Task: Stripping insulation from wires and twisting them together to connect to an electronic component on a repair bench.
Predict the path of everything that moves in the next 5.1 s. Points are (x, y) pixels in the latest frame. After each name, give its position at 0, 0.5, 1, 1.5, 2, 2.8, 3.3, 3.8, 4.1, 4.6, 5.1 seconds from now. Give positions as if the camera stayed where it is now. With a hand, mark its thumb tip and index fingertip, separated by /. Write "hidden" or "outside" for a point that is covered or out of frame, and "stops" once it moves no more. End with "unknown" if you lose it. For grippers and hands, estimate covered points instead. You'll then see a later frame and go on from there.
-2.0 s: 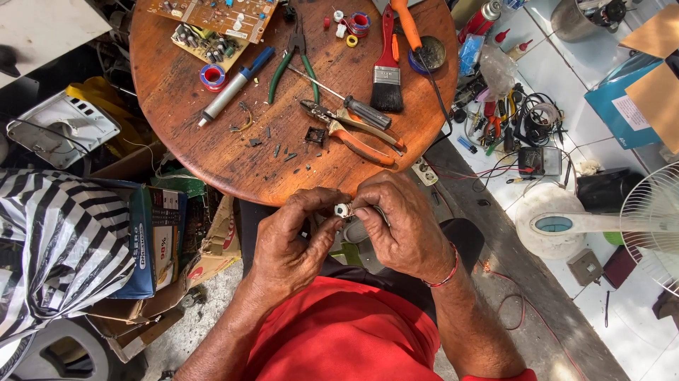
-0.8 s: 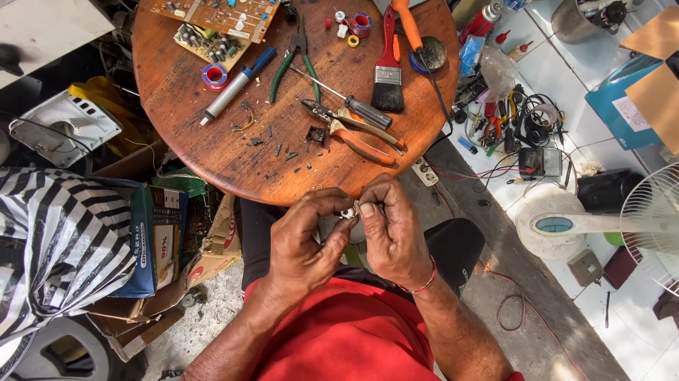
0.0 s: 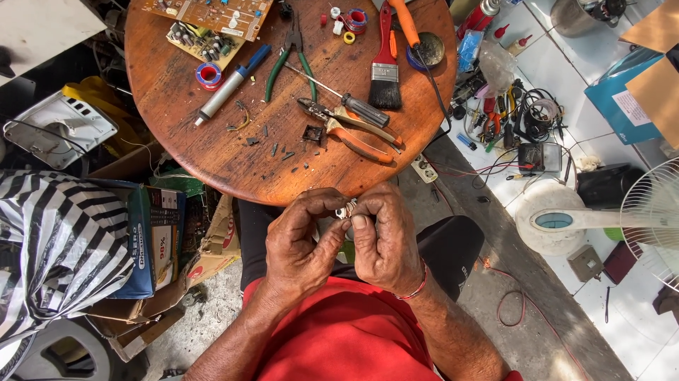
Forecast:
small white coil bobbin: (345, 211) (351, 220) (334, 204) (345, 204) (316, 190) (316, 189) (342, 203) (305, 179) (338, 255) (367, 296) (353, 248)
thin copper wire: (352, 204) (358, 213) (355, 202) (360, 199) hidden hidden hidden hidden hidden (365, 273) (365, 231)
left hand: (347, 219)/(340, 205) (349, 228)/(349, 216) (329, 216)/(323, 204) (343, 213)/(338, 205) (314, 201)/(306, 193) (312, 202)/(302, 188) (339, 212)/(339, 200) (299, 190)/(299, 182) (326, 267)/(326, 254) (359, 304)/(363, 294) (349, 257)/(353, 248)
right hand: (362, 213)/(355, 220) (377, 203)/(366, 208) (372, 211)/(364, 214) (395, 218)/(383, 218) (362, 204)/(352, 192) (343, 238)/(337, 243) (381, 247)/(375, 244) (349, 274)/(334, 259) (356, 211)/(356, 205) (359, 197)/(366, 189) (403, 247)/(406, 187)

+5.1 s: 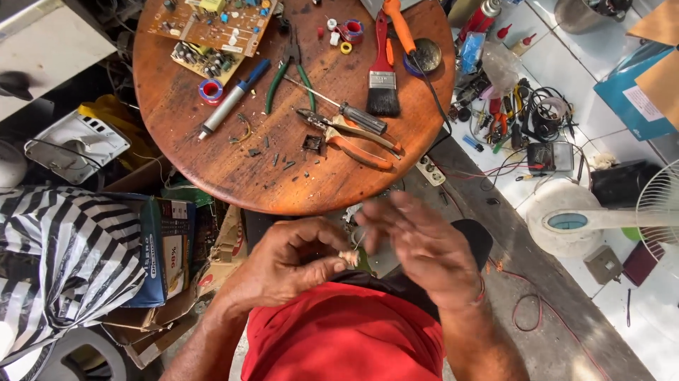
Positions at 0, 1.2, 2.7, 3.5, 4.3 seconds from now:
small white coil bobbin: (349, 258) (348, 217) (323, 203) (308, 196) (321, 221)
thin copper wire: (360, 241) hidden (334, 218) hidden hidden
left hand: (344, 267)/(350, 258) (343, 229)/(341, 212) (318, 218)/(315, 207) (302, 207)/(297, 204) (316, 234)/(307, 219)
right hand: (398, 256)/(397, 197) (429, 295)/(386, 279) (345, 243)/(329, 225) (377, 256)/(383, 163) (346, 285)/(318, 246)

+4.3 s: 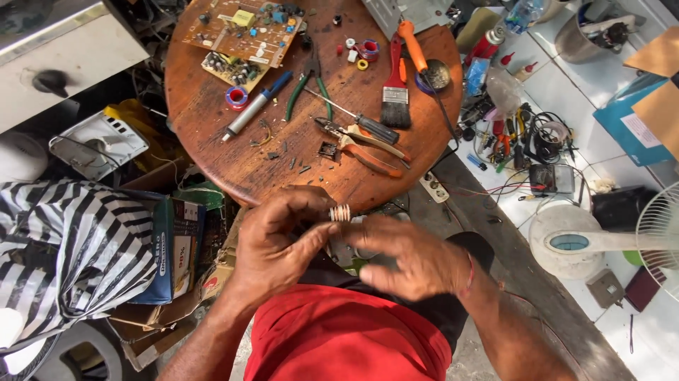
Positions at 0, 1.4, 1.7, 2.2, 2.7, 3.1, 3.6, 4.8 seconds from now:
small white coil bobbin: (339, 213) (347, 195) (340, 189) (338, 200) (311, 191) (306, 190) (318, 206) (350, 212)
thin copper wire: hidden (373, 188) (378, 219) (396, 167) (423, 163) (442, 166) (404, 144) (415, 182)
left hand: (334, 224)/(327, 209) (337, 189)/(354, 184) (328, 179)/(340, 181) (348, 208)/(348, 195) (332, 188)/(322, 178) (291, 191)/(313, 184) (333, 216)/(334, 208) (340, 209)/(364, 196)
right hand: (359, 276)/(333, 239) (387, 196)/(380, 201) (389, 224)/(384, 223) (404, 174)/(394, 173) (443, 171)/(433, 175) (478, 169)/(463, 175) (420, 176)/(460, 109) (423, 203)/(414, 189)

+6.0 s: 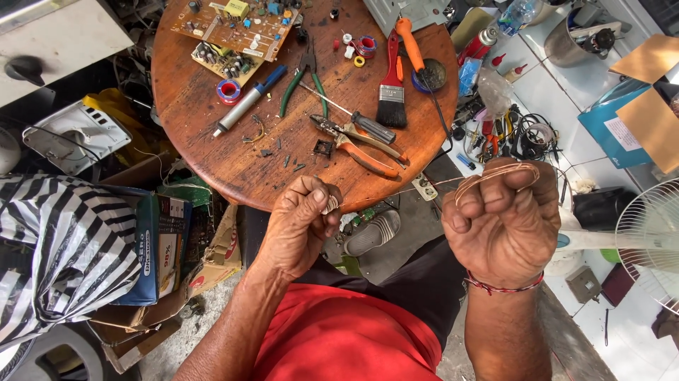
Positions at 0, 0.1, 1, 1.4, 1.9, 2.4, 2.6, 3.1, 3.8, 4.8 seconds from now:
small white coil bobbin: (330, 204) (331, 208) (338, 179) (341, 168) (336, 161) (331, 164) (330, 167) (324, 173) (243, 138) (310, 154)
thin copper wire: (494, 176) (504, 166) (577, 18) outside outside outside outside outside (355, 156) (351, 188)
left hand: (324, 193)/(318, 199) (319, 189)/(335, 191) (358, 162)/(354, 156) (332, 145)/(351, 148) (328, 153)/(339, 150) (327, 157)/(336, 149) (342, 158)/(336, 159) (327, 155)/(334, 152) (236, 123)/(244, 103) (303, 144)/(303, 136)
right hand: (511, 196)/(515, 181) (522, 187)/(525, 172) (606, 46)/(609, 6) (616, 23)/outside (657, 12)/outside outside outside outside (423, 170)/(423, 171) (394, 219)/(375, 218)

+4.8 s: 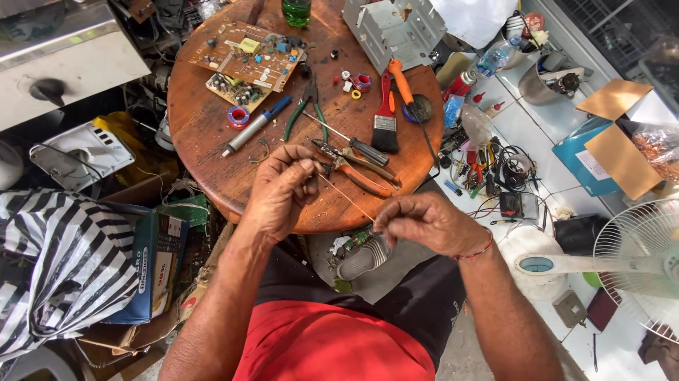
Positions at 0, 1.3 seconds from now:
small white coil bobbin: (315, 171) (344, 182)
thin copper wire: (352, 202) (373, 167)
left hand: (310, 162)/(310, 156) (353, 187)/(351, 173)
right hand: (392, 230)/(374, 229) (386, 177)/(377, 170)

